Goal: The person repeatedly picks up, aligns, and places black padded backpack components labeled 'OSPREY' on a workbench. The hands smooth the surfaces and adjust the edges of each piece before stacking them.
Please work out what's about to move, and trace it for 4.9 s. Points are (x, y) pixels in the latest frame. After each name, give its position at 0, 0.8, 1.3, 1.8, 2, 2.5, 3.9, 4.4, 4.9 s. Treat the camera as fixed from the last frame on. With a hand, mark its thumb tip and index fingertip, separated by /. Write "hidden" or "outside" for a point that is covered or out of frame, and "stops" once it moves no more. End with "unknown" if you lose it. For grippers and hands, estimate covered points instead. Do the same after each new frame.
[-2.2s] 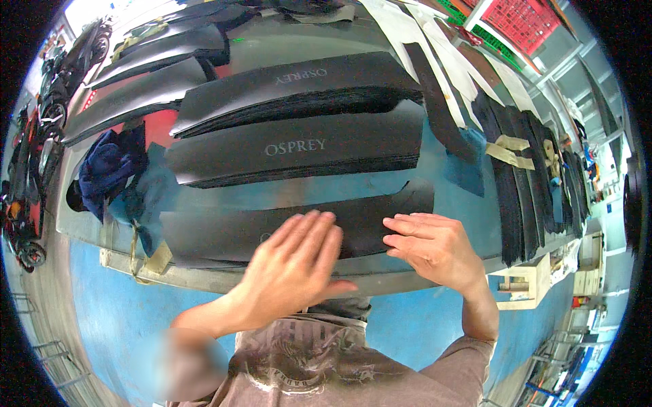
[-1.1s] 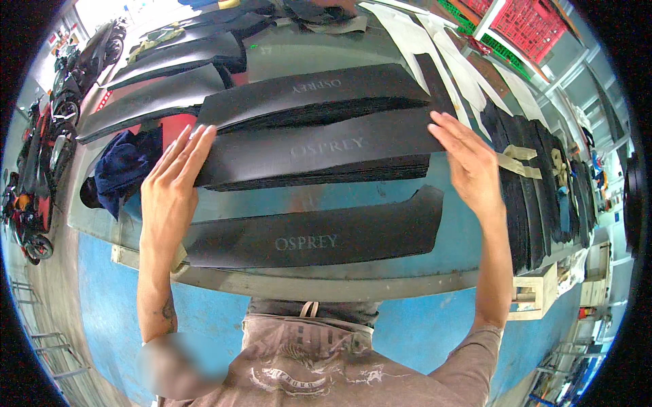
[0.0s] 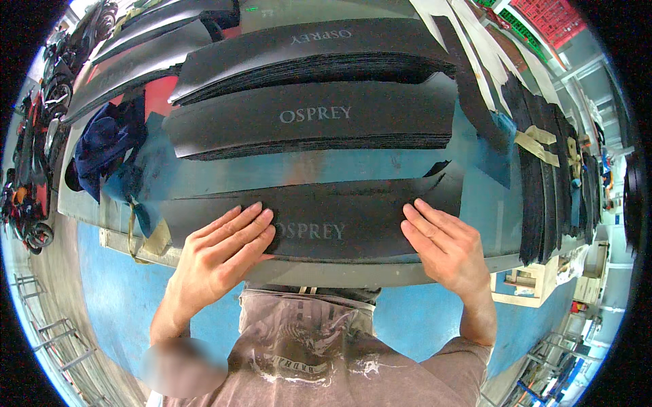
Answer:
black OSPREY fabric panel: (313, 224) (313, 229) (320, 192) (294, 151) (349, 120) (307, 84) (309, 116) stops
left hand: (265, 258)/(269, 231) (247, 253)/(250, 244) (245, 220)/(236, 216) (337, 206)/(276, 18) (346, 183)/(348, 127) (222, 171)/(210, 174) (172, 177)/(192, 133) (358, 270)/(375, 234) (244, 264)/(228, 232)
right hand: (415, 243)/(408, 226) (427, 246)/(430, 234) (431, 141)/(437, 134) (389, 86)/(392, 67) (425, 48)/(424, 22) (544, 24)/(542, 8) (437, 160)/(436, 136) (407, 253)/(392, 215) (400, 265)/(390, 214)

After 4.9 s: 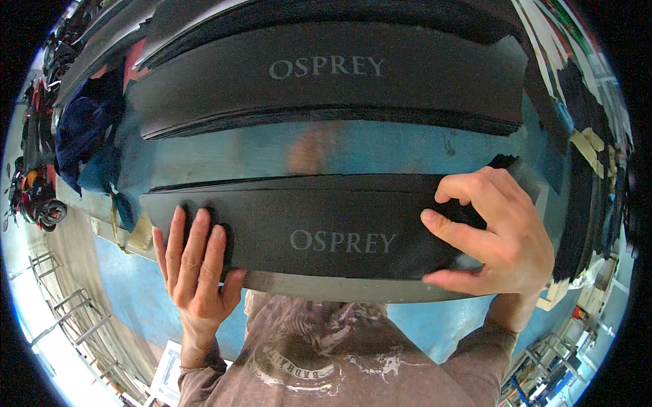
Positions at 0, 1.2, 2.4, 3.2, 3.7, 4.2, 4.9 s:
black OSPREY fabric panel: (340, 234) (346, 237) (336, 66) (331, 67) (331, 67) (331, 67) hidden
black OSPREY fabric panel: hidden hidden (345, 222) (345, 222) (343, 228) (333, 28) (329, 69)
left hand: (241, 263)/(220, 225) (240, 267)/(227, 229) (98, 134)/(98, 93) (227, 247)/(226, 203) (219, 255)/(213, 236) (103, 127)/(110, 87) (209, 251)/(211, 226)
right hand: (434, 282)/(434, 219) (373, 291)/(420, 208) (564, 114)/(584, 98) (478, 255)/(483, 218) (486, 256)/(481, 239) (561, 124)/(564, 96) (472, 253)/(476, 222)

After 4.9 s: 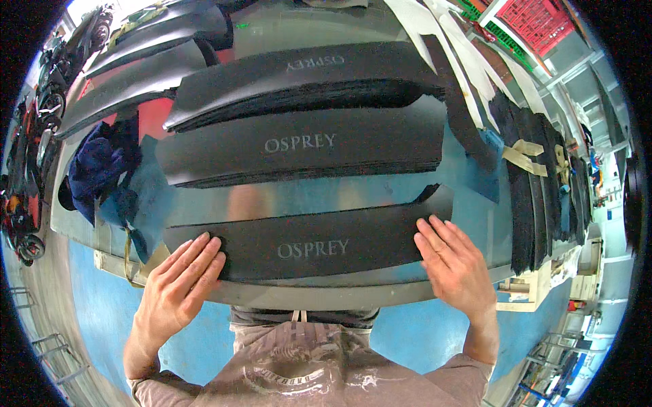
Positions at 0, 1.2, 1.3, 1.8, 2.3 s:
black OSPREY fabric panel: (314, 244) (302, 143) stops
black OSPREY fabric panel: hidden (314, 247) (314, 247) (314, 264) (302, 112)
left hand: (214, 281)/(218, 258) (213, 277)/(214, 240) (219, 291)/(221, 261) (204, 288)/(213, 277) (159, 158)/(178, 138)
right hand: (424, 263)/(420, 237) (428, 252)/(420, 224) (420, 266)/(413, 239) (428, 273)/(424, 259) (445, 142)/(427, 120)

